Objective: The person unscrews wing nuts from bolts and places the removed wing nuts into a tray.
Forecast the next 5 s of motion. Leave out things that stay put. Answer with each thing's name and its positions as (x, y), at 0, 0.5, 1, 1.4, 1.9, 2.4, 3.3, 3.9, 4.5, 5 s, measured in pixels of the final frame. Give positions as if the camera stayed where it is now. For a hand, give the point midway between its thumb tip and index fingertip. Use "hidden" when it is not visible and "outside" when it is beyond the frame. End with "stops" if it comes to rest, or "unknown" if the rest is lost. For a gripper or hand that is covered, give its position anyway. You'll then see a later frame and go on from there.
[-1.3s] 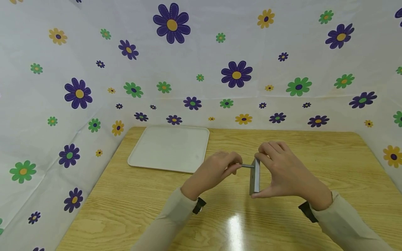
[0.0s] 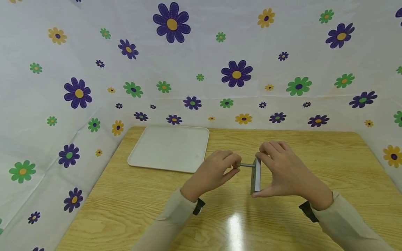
small brass wing nut: (237, 165) (237, 164) (236, 163) (234, 162) (231, 160) (229, 161) (224, 164) (205, 153) (188, 147) (189, 144)
square metal plate with holes and bolt: (256, 175) (255, 175) (256, 175) (253, 175) (254, 170) (258, 170) (258, 171) (260, 171) (262, 171) (264, 170)
left hand: (231, 165) (231, 162) (231, 162) (230, 161) (227, 161) (225, 161) (221, 162) (203, 155) (183, 148) (184, 144)
right hand: (245, 175) (245, 175) (245, 174) (243, 174) (243, 169) (248, 169) (247, 170) (249, 170) (250, 170) (253, 170)

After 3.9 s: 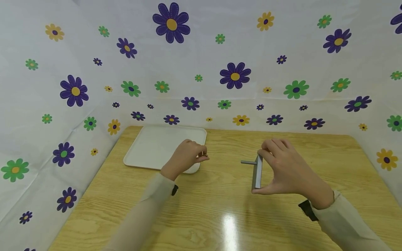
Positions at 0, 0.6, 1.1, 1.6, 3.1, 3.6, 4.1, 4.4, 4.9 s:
small brass wing nut: (203, 154) (185, 147) (186, 144) stops
left hand: (200, 156) (180, 148) (182, 145) (181, 144) (208, 148) (237, 174) (250, 178) (246, 176) (240, 172)

